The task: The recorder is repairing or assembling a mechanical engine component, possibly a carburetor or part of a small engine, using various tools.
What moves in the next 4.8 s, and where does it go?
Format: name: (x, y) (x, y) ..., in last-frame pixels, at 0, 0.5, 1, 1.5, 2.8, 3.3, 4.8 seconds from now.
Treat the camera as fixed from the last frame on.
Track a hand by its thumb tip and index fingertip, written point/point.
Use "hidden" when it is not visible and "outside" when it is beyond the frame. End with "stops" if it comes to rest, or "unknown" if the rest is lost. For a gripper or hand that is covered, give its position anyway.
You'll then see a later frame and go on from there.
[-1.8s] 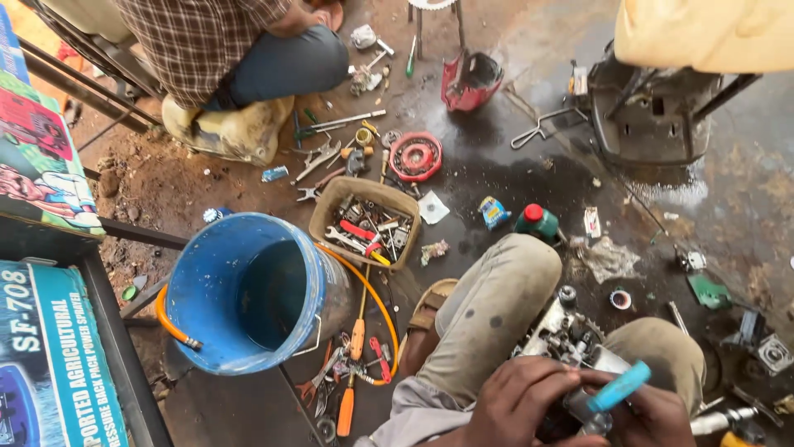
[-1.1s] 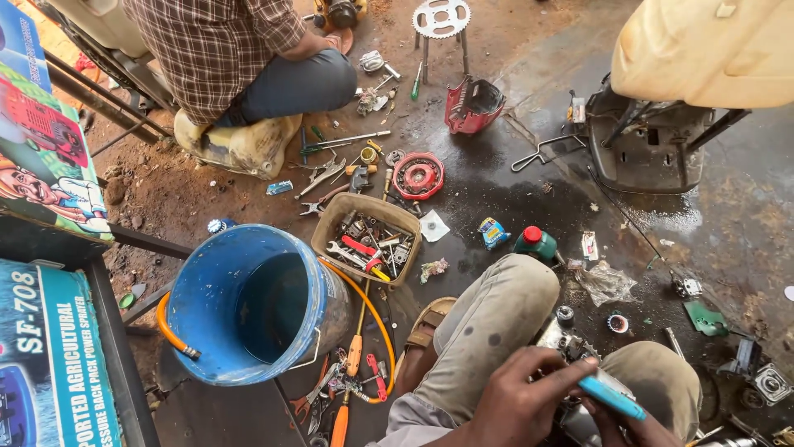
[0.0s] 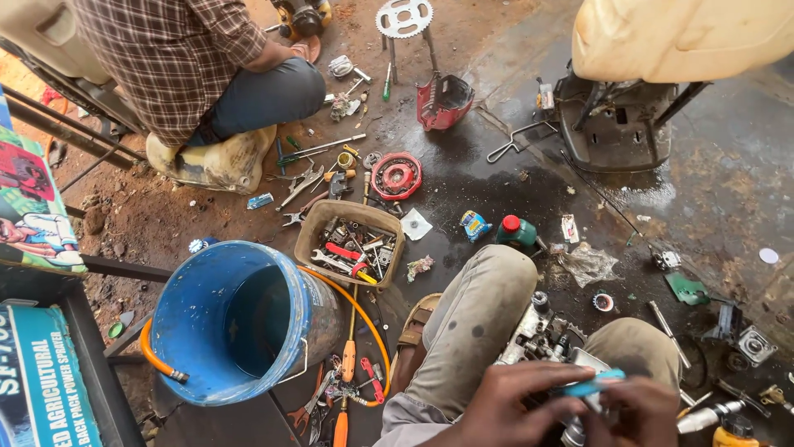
blue-handled T-wrench: (589, 385) (579, 390) (562, 378) (571, 373) (576, 363) (580, 363) (564, 382)
left hand: (575, 406)/(586, 369) (572, 400)/(565, 351) (543, 371)/(542, 345) (552, 374)/(561, 343) (564, 361)/(572, 335) (550, 359)/(560, 331) (499, 354)/(497, 331)
right hand: (572, 405)/(597, 380) (591, 399)/(591, 380) (569, 397)/(581, 367) (574, 393)/(588, 369) (566, 368)/(577, 353) (572, 365)/(587, 358) (549, 386)/(544, 372)

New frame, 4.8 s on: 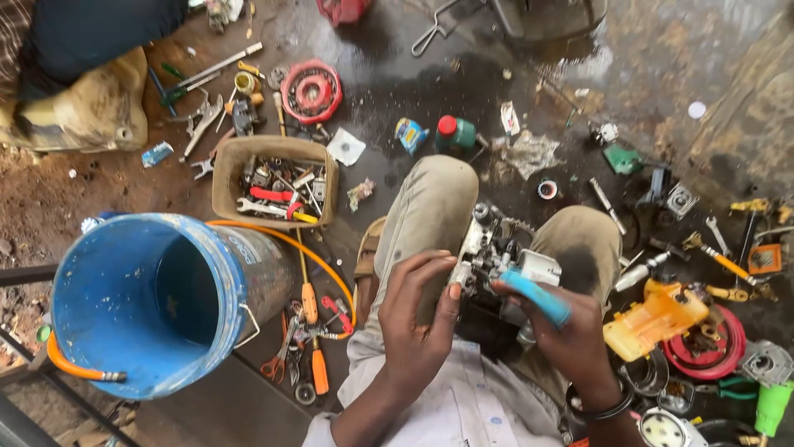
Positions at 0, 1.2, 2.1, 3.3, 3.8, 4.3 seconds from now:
blue-handled T-wrench: (532, 296) (527, 284) (518, 286) (496, 285) (507, 280) (505, 286)
left hand: (455, 286)/(448, 262) (484, 298)/(467, 265) (501, 298)/(515, 275) (481, 288)/(477, 255) (496, 303)/(504, 266) (509, 304)/(518, 271)
right hand: (517, 302)/(511, 289) (513, 289)/(504, 277) (520, 315)/(537, 273) (504, 315)/(519, 290) (511, 303)/(546, 269) (516, 290)/(543, 258)

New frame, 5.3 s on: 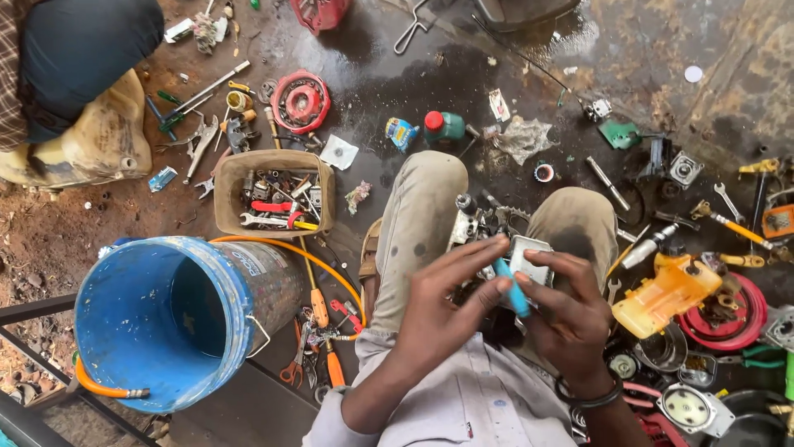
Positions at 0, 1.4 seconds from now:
blue-handled T-wrench: (510, 286) (542, 252)
left hand: (507, 284)/(504, 244) (453, 273)/(449, 265)
right hand: (514, 298)/(520, 276) (522, 255)/(518, 248)

